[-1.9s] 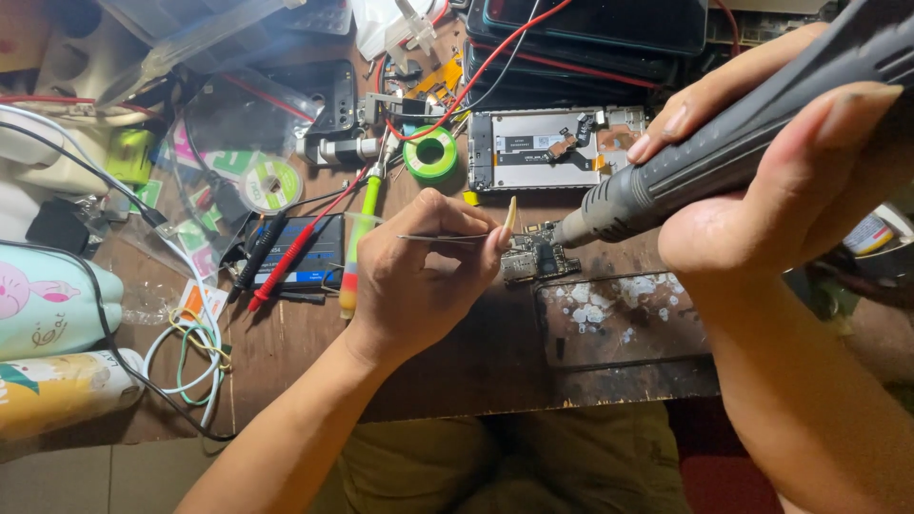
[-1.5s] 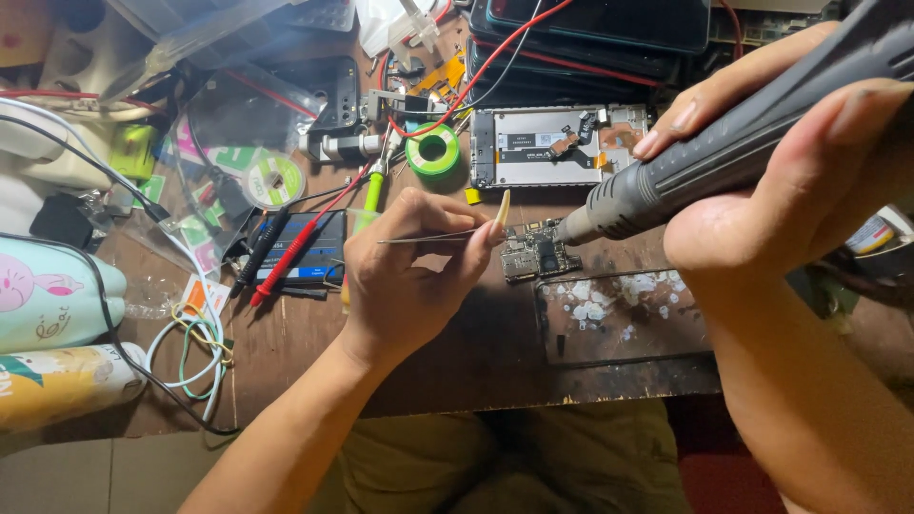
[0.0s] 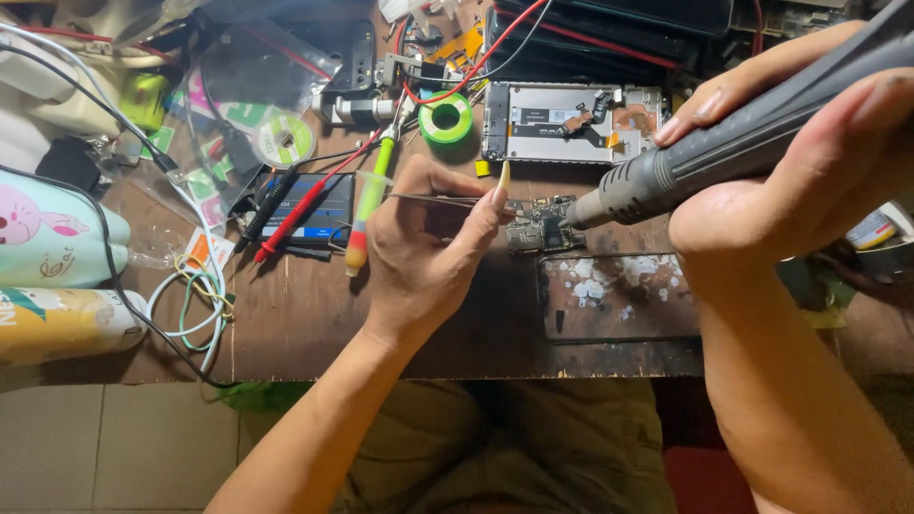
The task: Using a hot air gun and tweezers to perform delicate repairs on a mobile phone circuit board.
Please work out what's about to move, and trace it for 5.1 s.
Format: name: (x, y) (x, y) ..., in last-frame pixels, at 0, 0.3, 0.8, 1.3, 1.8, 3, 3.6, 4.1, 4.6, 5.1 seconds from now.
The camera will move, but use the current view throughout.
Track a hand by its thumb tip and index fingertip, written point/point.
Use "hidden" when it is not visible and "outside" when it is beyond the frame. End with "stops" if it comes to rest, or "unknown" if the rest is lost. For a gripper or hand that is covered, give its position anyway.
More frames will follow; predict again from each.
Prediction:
right hand: (867, 70)/(780, 113) (863, 63)/(767, 88) (879, 62)/(800, 78) (854, 77)/(870, 19) (863, 61)/(726, 133) (831, 97)/(864, 18) (858, 80)/(836, 49) (866, 68)/(774, 107) (860, 72)/(823, 59) (881, 67)/(755, 119)

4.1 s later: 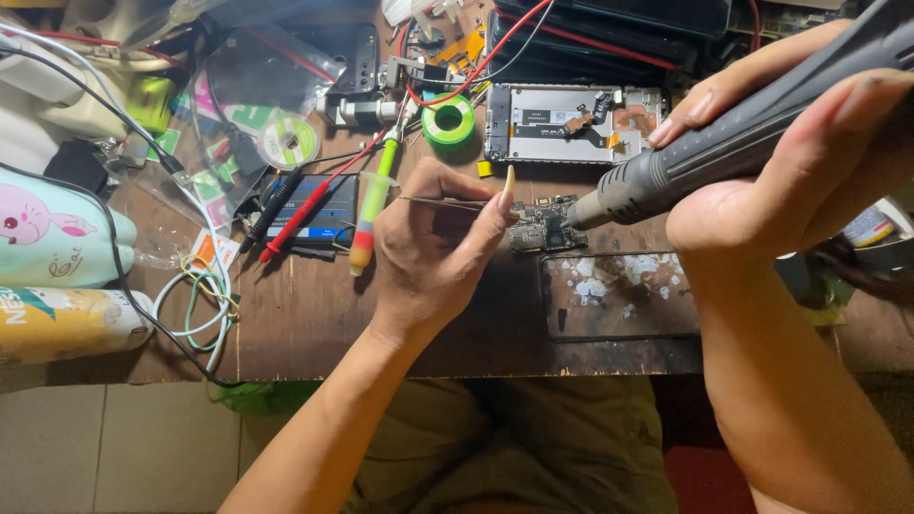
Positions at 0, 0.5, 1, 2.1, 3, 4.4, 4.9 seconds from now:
right hand: (857, 67)/(770, 106) (851, 71)/(816, 59) (871, 66)/(751, 118) (858, 69)/(774, 106) (829, 86)/(820, 69) (836, 83)/(761, 109) (854, 68)/(745, 124)

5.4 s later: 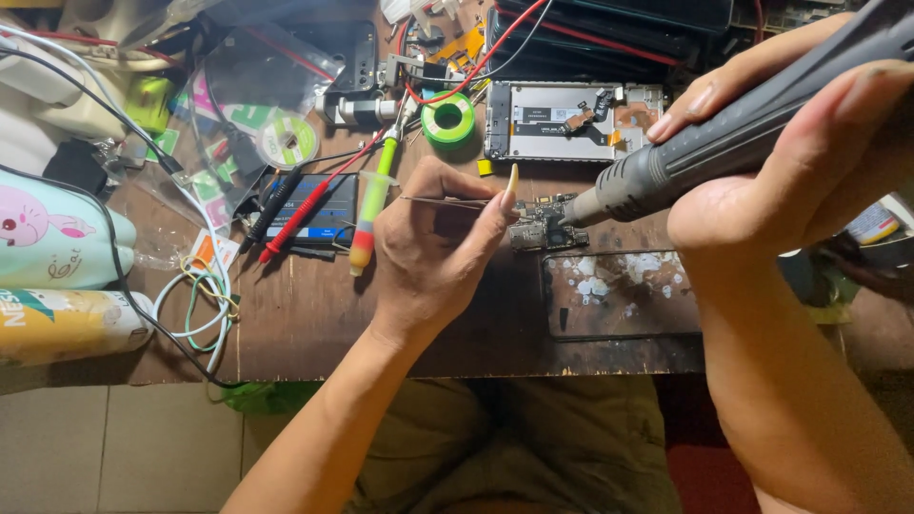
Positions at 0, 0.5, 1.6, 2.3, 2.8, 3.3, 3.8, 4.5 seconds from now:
right hand: (859, 63)/(747, 117) (858, 73)/(805, 69) (834, 86)/(797, 76) (865, 54)/(751, 115) (860, 68)/(786, 88) (881, 59)/(751, 117) (867, 67)/(743, 118) (865, 68)/(746, 128)

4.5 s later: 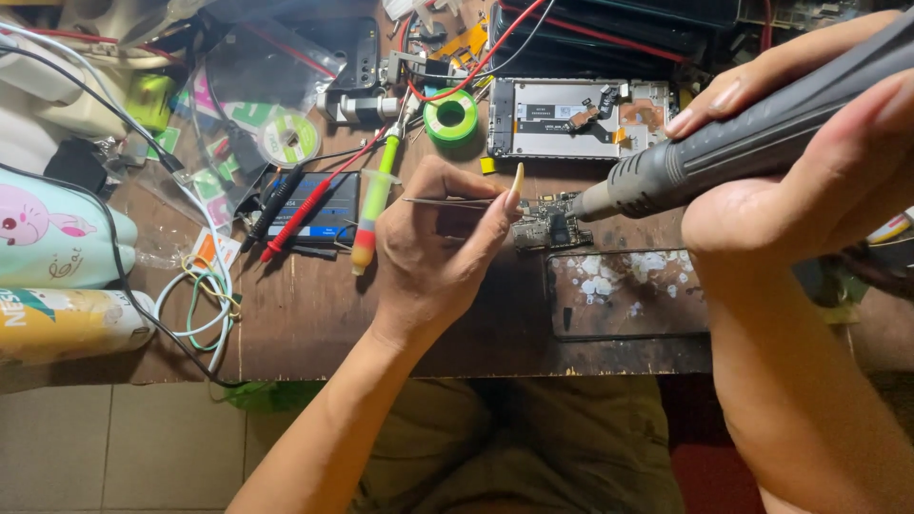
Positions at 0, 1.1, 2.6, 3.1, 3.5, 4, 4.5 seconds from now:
right hand: (881, 63)/(754, 125) (890, 62)/(743, 127) (881, 54)/(794, 73) (885, 60)/(745, 123) (874, 78)/(758, 125) (890, 59)/(759, 125) (884, 54)/(754, 133)

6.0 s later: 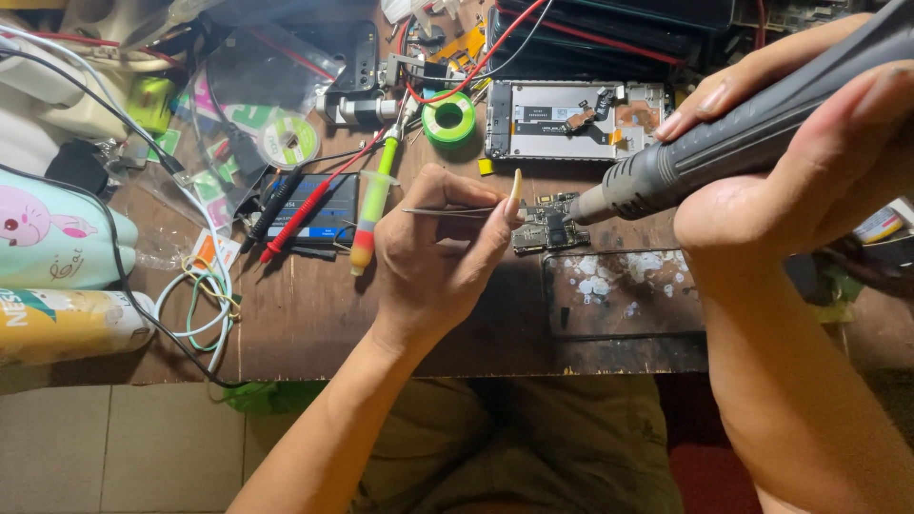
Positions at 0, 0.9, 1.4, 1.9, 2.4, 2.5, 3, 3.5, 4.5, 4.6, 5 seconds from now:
right hand: (872, 54)/(750, 129) (848, 81)/(813, 65) (867, 52)/(730, 130) (863, 64)/(747, 128) (855, 81)/(748, 126) (853, 87)/(745, 126) (859, 79)/(746, 119) (862, 67)/(734, 127) (866, 69)/(759, 130) (877, 65)/(759, 119) (873, 65)/(751, 128)

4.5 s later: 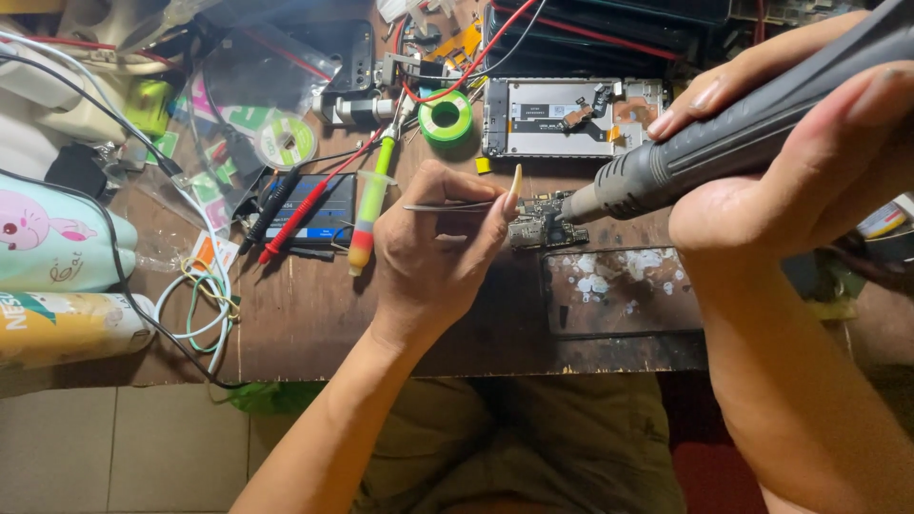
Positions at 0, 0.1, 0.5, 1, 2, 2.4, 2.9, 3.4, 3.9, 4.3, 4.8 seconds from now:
right hand: (862, 60)/(756, 124) (873, 55)/(756, 113) (869, 56)/(747, 122) (864, 51)/(738, 120) (859, 50)/(749, 117) (854, 57)/(753, 113) (844, 54)/(759, 95) (843, 59)/(772, 79) (851, 48)/(751, 110) (851, 50)/(765, 99) (835, 50)/(734, 121)

